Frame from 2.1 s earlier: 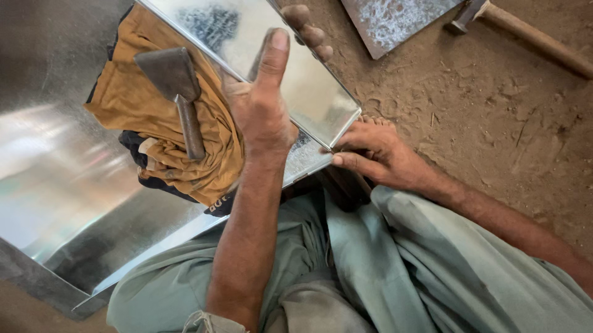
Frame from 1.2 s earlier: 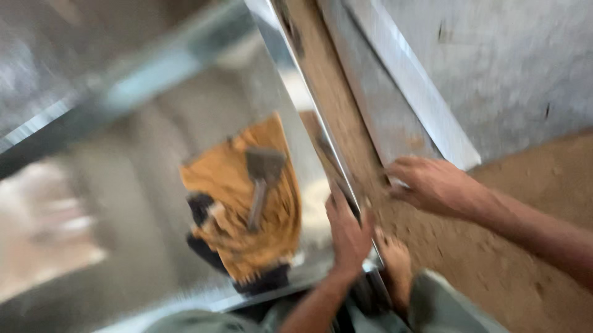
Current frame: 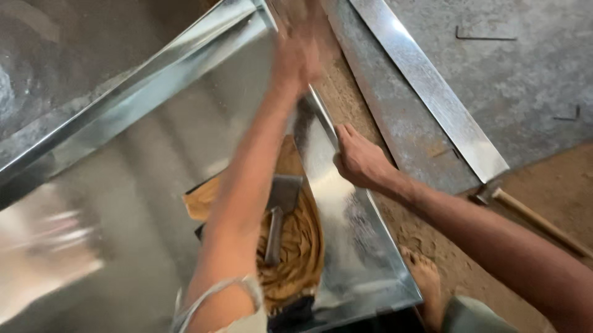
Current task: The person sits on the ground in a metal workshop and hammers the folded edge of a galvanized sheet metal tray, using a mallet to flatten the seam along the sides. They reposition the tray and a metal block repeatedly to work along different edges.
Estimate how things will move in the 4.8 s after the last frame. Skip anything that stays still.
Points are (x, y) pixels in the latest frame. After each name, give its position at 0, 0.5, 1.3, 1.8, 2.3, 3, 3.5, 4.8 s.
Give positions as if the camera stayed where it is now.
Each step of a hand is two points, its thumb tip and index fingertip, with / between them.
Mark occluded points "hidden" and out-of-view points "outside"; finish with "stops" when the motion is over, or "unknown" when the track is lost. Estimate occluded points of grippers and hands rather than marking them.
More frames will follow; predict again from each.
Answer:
galvanized sheet metal tray: (158, 208) (204, 214) (227, 211) (233, 175) (198, 186) (179, 168) (181, 161) (195, 161)
wooden-handled hammer: (528, 217) (530, 226) (421, 280) (435, 201) (438, 221) (438, 221) hidden hidden
small bent metal wire: (447, 152) hidden hidden hidden hidden hidden outside (246, 17)
left hand: (345, 28)/outside (381, 274)/(392, 250) (376, 268)/(380, 267) (381, 265)/(385, 260) (297, 83)/(286, 55) (261, 53)/(245, 38) (255, 57)/(247, 45) (272, 55)/(238, 18)
right hand: (339, 153)/(338, 136) (475, 214)/(472, 191) (425, 287)/(415, 260) (449, 194)/(447, 186) (422, 147)/(419, 141) (283, 5)/(285, 3) (238, 13)/outside (249, 20)/(253, 26)

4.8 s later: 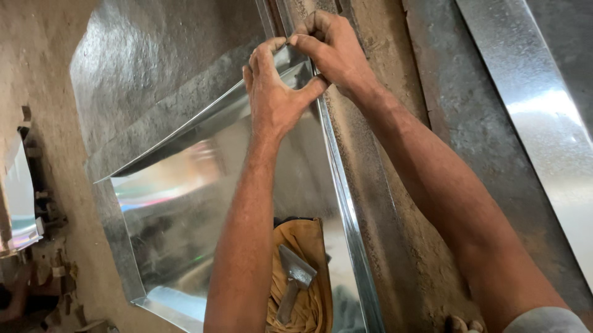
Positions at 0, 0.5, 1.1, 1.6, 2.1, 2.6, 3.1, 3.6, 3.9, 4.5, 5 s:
galvanized sheet metal tray: (227, 208) (229, 239) (219, 237) (223, 233) (226, 235) (227, 232) (222, 232) (230, 227) (231, 224) (229, 221) (217, 204)
wooden-handled hammer: hidden hidden (534, 316) (423, 38) (353, 41) (355, 39) (356, 67) (352, 70) (353, 55) (390, 51) (379, 67)
left hand: (323, 84)/(281, 39) (333, 69)/(285, 21) (316, 69)/(271, 22) (319, 70)/(267, 33) (316, 68)/(266, 37) (315, 64)/(274, 38) (310, 67)/(265, 39) (301, 72)/(271, 48) (296, 73)/(292, 64) (314, 91)/(305, 67) (315, 72)/(310, 50)
right hand: (296, 39)/(303, 43) (283, 34)/(293, 23) (527, 328)/(559, 317) (421, 100)/(412, 74) (356, 77)/(361, 49) (362, 69)/(353, 61) (353, 103)/(358, 79) (364, 108)/(365, 79) (363, 85)/(362, 58) (399, 76)/(388, 61) (374, 87)/(380, 69)

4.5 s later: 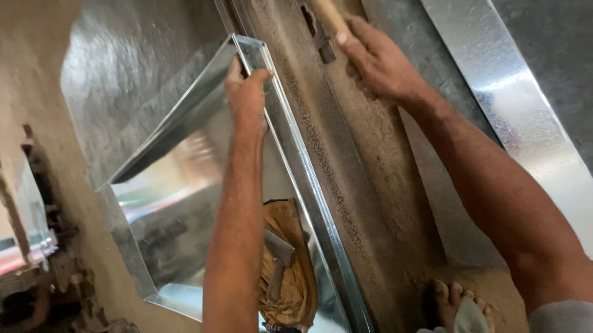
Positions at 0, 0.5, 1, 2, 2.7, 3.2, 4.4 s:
galvanized sheet metal tray: (208, 203) (201, 192) (204, 198) (218, 187) (221, 205) (211, 195) (211, 195)
wooden-handled hammer: (334, 20) (306, 33) (385, 97) (410, 233) (448, 253) (447, 189) (400, 216)
wide flat steel chisel block: (279, 256) (279, 256) (279, 256) (279, 256) (279, 256) (278, 238) (311, 205)
left hand: (270, 70)/(260, 48) (268, 51)/(261, 30) (291, 79)/(286, 94) (329, 181)/(323, 198) (345, 206)/(339, 212) (308, 238)/(280, 209) (328, 226)/(316, 167)
right hand: (342, 44)/(337, 32) (303, 53)/(308, 36) (363, 132)/(369, 135) (408, 282)/(412, 266) (449, 307)/(453, 297) (431, 239)/(430, 228) (395, 262)/(401, 254)

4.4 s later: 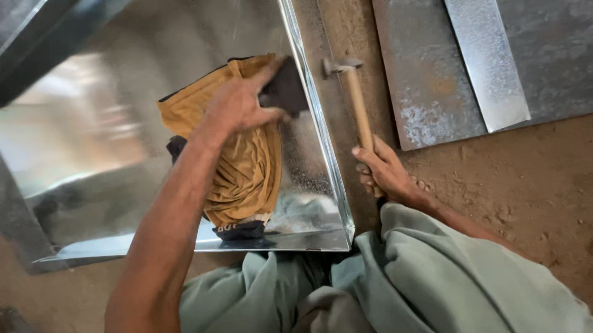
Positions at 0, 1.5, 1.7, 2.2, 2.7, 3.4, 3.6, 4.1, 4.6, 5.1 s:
wooden-handled hammer: (359, 111) hidden (481, 272) (400, 257) (500, 239) (377, 232) (457, 187) outside outside outside
wide flat steel chisel block: (278, 91) (325, 196) (331, 177) (322, 184) (312, 199) (309, 201) (283, 212) (48, 153) (193, 75) (221, 39)
left hand: (292, 121)/(282, 56) (335, 203)/(332, 159) (337, 186)/(333, 143) (328, 195)/(324, 149) (320, 212)/(311, 163) (315, 214)/(311, 164) (300, 214)/(300, 168) (98, 178)/(79, 73) (222, 107)/(192, 36) (241, 70)/(229, 14)
right hand: (353, 154)/(357, 152) (445, 242)/(459, 222) (470, 266)/(486, 248) (422, 286)/(433, 260) (491, 252)/(467, 249) (384, 258)/(385, 236) (455, 224)/(457, 206) outside outside (305, 12)/(323, 19)

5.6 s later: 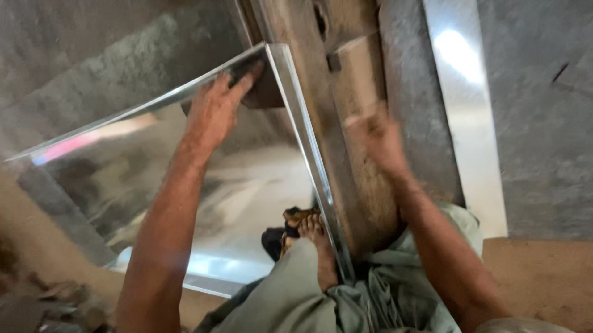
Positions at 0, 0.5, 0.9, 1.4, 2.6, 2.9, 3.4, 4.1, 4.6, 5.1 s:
wooden-handled hammer: (361, 93) (359, 81) (341, 86) (397, 81) (330, 43) (328, 12) (368, 43) (341, 59) (422, 24) (356, 91)
wide flat steel chisel block: (252, 93) (244, 90) (248, 90) (246, 94) (256, 73) (245, 82) (236, 78) (244, 73) (242, 75) (246, 72)
left hand: (229, 106)/(253, 68) (228, 111)/(248, 69) (227, 107)/(251, 67) (236, 107)/(258, 70) (261, 83)/(254, 74) (255, 89)/(247, 79) (247, 82)/(235, 78) (253, 79)/(238, 75) (250, 80)/(237, 80) (250, 84)/(238, 81)
right hand: (348, 122)/(353, 120) (350, 126)/(355, 125) (331, 127)/(338, 122) (363, 118)/(358, 113) (355, 96)/(359, 56) (357, 61)/(358, 6) (393, 86)/(387, 76) (400, 65)/(381, 94) (404, 53)/(385, 90) (346, 119)/(349, 112)

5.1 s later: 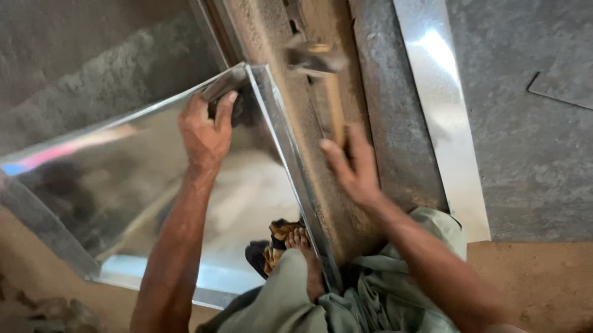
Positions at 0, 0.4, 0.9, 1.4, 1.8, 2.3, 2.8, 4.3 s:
galvanized sheet metal tray: (167, 194) (167, 194) (167, 194) (167, 194) (167, 194) (167, 194) (167, 194) (197, 213)
wooden-handled hammer: (334, 106) (390, 90) (295, 105) (381, 86) (331, 94) (341, 77) (388, 80) outside
wide flat steel chisel block: (222, 88) (220, 89) (220, 90) (227, 87) (228, 86) (225, 89) (229, 89) (373, 89)
left hand: (227, 100)/(214, 97) (229, 98)/(221, 86) (230, 95)/(220, 88) (237, 94)/(222, 92) (239, 94)/(221, 87) (236, 96)/(222, 92) (239, 96)/(224, 86) (362, 45)/(375, 55)
right hand: (325, 135)/(328, 126) (362, 121)/(342, 121) (312, 135)/(307, 120) (366, 114)/(352, 108) (333, 121)/(329, 122) (336, 110)/(327, 136) (375, 106)/(346, 110) (311, 0)/outside

